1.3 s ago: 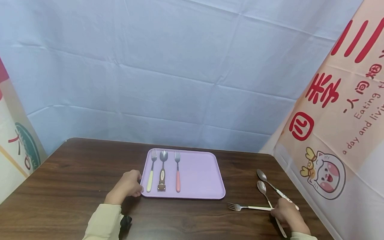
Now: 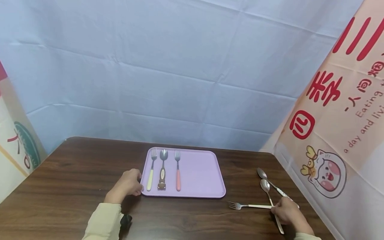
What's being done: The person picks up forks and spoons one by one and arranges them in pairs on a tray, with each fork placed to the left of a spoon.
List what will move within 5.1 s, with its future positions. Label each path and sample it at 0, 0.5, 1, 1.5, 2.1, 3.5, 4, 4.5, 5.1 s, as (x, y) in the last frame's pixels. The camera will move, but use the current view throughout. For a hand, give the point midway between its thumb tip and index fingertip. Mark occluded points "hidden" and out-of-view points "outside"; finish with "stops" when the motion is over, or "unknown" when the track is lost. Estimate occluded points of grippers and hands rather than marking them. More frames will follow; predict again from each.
spoon with slim cream handle: (272, 205) (274, 198) (271, 197) (267, 196) (249, 187) (223, 178) (212, 176) (202, 174) (195, 172)
right hand: (280, 212) (284, 205) (280, 204) (276, 202) (258, 193) (230, 183) (221, 181) (210, 178) (202, 175)

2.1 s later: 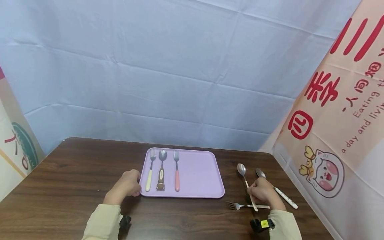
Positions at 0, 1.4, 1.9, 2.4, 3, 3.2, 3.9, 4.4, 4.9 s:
spoon with slim cream handle: (248, 187) (222, 178) (211, 176) (201, 174) (194, 172) (191, 172) (187, 171) stops
right hand: (257, 193) (229, 184) (220, 182) (209, 179) (201, 176) (198, 176) (193, 176) stops

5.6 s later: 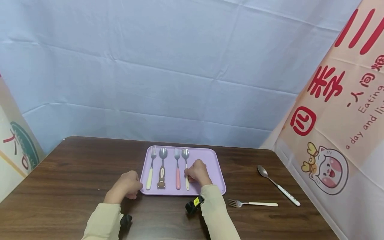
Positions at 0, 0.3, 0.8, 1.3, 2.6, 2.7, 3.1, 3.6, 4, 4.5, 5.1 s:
right hand: (193, 173) (193, 173) (193, 173) (192, 175) (189, 178) (189, 177) (191, 178) (198, 181) (205, 185) (214, 187) (222, 190)

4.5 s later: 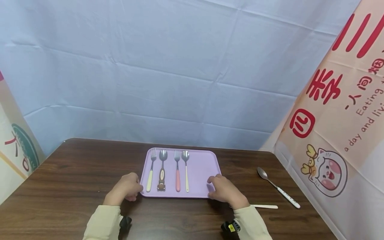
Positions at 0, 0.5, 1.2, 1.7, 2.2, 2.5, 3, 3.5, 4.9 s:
right hand: (214, 189) (222, 192) (234, 198) (242, 200) (248, 204) (253, 204) (258, 206) unknown

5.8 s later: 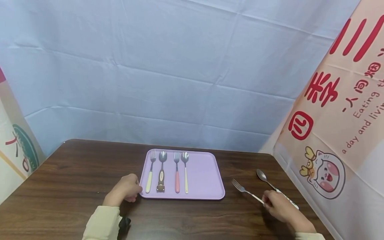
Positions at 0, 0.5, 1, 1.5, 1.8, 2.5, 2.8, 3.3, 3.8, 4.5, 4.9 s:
fork with slim cream handle: (255, 197) (254, 196) (252, 196) (246, 193) (242, 190) (233, 187) (228, 185) (221, 182) (211, 179) (203, 175) (201, 175)
right hand: (268, 204) (266, 203) (261, 202) (255, 198) (250, 196) (240, 192) (235, 190) (228, 187) (220, 183) (211, 178) (208, 179)

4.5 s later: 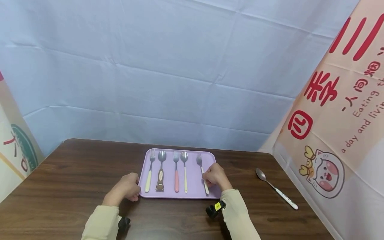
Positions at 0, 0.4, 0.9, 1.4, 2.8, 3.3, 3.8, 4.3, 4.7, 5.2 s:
right hand: (211, 178) (208, 178) (206, 177) (206, 178) (205, 177) (206, 177) (204, 177) (200, 179) (200, 179) (208, 179)

